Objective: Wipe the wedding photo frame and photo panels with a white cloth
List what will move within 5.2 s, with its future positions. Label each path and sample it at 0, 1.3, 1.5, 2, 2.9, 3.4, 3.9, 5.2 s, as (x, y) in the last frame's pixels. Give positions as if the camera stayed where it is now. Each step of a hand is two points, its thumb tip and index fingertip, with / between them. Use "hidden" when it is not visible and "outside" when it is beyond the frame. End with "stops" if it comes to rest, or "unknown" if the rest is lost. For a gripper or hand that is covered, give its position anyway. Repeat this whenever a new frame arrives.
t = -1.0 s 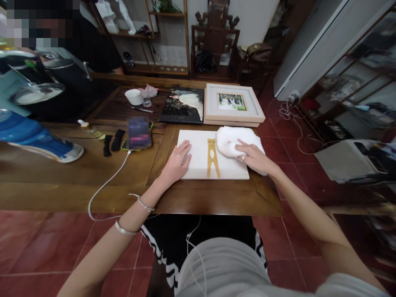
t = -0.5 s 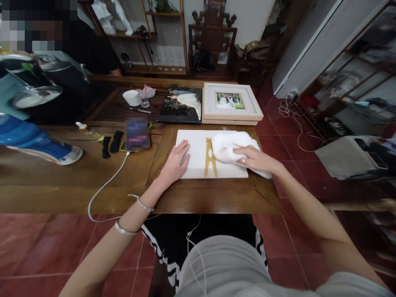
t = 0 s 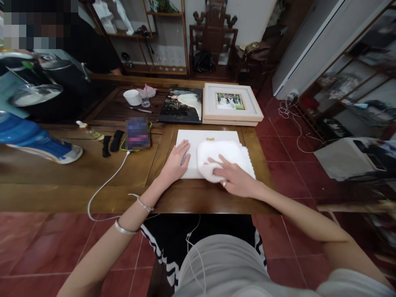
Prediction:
white cloth: (223, 160) (217, 144) (211, 139) (222, 162) (234, 136) (243, 169) (234, 134) (224, 169)
left hand: (190, 155)/(192, 145) (190, 154)/(193, 144) (185, 148)/(188, 136) (192, 154)/(194, 143) (194, 160)/(196, 148) (193, 158)/(195, 146) stops
right hand: (225, 180)/(213, 180) (207, 154)/(199, 150) (197, 151)/(190, 143) (216, 178)/(206, 178) (229, 140)/(227, 141) (251, 189)/(241, 192) (231, 141)/(227, 142) (224, 194)/(212, 195)

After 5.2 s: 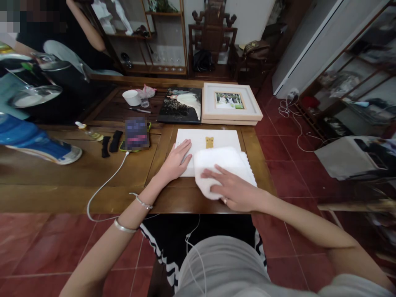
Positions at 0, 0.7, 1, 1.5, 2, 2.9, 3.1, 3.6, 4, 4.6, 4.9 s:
white cloth: (223, 169) (214, 139) (215, 170) (213, 138) (220, 166) (225, 133) (240, 138) (240, 160) (227, 140) (220, 144) (218, 148)
right hand: (223, 194)/(211, 194) (205, 155)/(196, 150) (209, 194)/(199, 190) (200, 150)/(192, 146) (218, 187)/(206, 187) (224, 138)/(222, 141) (237, 150)/(232, 151) (244, 174)/(238, 178) (222, 154)/(212, 152) (215, 157)/(207, 158) (212, 166)/(201, 163)

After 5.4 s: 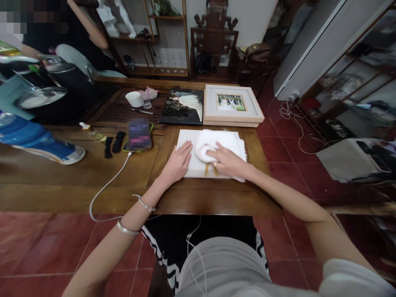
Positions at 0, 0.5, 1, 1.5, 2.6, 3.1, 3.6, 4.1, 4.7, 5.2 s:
white cloth: (220, 148) (207, 155) (220, 142) (200, 133) (235, 143) (222, 167) (220, 135) (218, 172) (204, 149) (224, 154)
left hand: (191, 155)/(195, 146) (184, 152)/(185, 134) (192, 155)/(196, 149) (192, 155)/(197, 149) (192, 156)/(196, 150) (192, 157)/(197, 150) (192, 156)/(196, 150) (189, 157)/(196, 150) (182, 152)/(186, 134) (192, 156)/(194, 146)
right hand: (215, 161)/(207, 162) (202, 176)/(192, 175) (215, 154)/(209, 155) (194, 140)/(189, 141) (232, 150)/(230, 153) (224, 188)/(213, 190) (213, 146)/(205, 145) (218, 195)/(207, 196) (195, 168)/(187, 164) (221, 168)/(214, 170)

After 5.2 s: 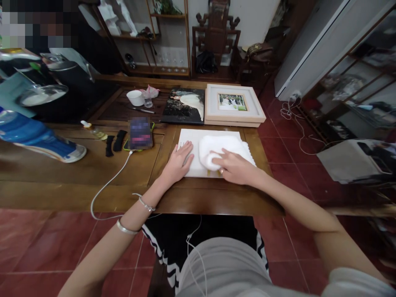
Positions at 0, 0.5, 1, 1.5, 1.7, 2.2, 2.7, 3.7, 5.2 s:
white cloth: (225, 153) (200, 133) (244, 140) (230, 160) (224, 140) (219, 171) (212, 139) (205, 135) (220, 147)
right hand: (222, 168)/(215, 170) (193, 142)/(193, 142) (239, 147)/(238, 149) (226, 168)/(223, 172) (215, 145)/(210, 149) (217, 192)/(206, 194) (203, 153)/(195, 151) (197, 138)/(194, 140) (214, 163)/(204, 161)

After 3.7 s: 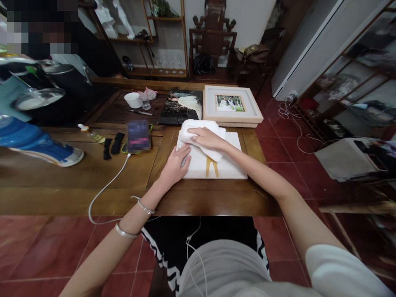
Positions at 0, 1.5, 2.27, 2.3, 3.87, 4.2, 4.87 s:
white cloth: (203, 136) (219, 148) (247, 154) (247, 152) (280, 145) (232, 161) (233, 166)
white couple photo panel with gold stand: (212, 155) (212, 155) (212, 153) (213, 151) (208, 149) (177, 111) (173, 94)
left hand: (190, 157)/(194, 149) (186, 153)/(190, 146) (179, 145)/(182, 144) (179, 144)/(183, 142) (190, 174)/(191, 170) (169, 140)/(168, 133) (172, 110)/(171, 108)
right hand: (196, 139)/(193, 141) (212, 164)/(203, 162) (244, 163)/(241, 165) (244, 161)/(241, 163) (272, 143)/(283, 135) (234, 173)/(229, 168) (180, 109)/(167, 101)

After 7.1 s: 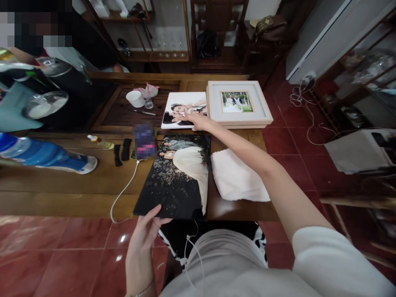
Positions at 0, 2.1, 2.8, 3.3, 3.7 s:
white cloth: (238, 177) (251, 170) (253, 165) (253, 167) (255, 150)
dark bride photo panel: (177, 174) hidden (210, 169) (214, 170) (214, 170)
right hand: (196, 129)/(177, 118) (251, 185)/(241, 181) (250, 183)/(238, 176) (250, 183)/(238, 177) (256, 169)/(243, 162)

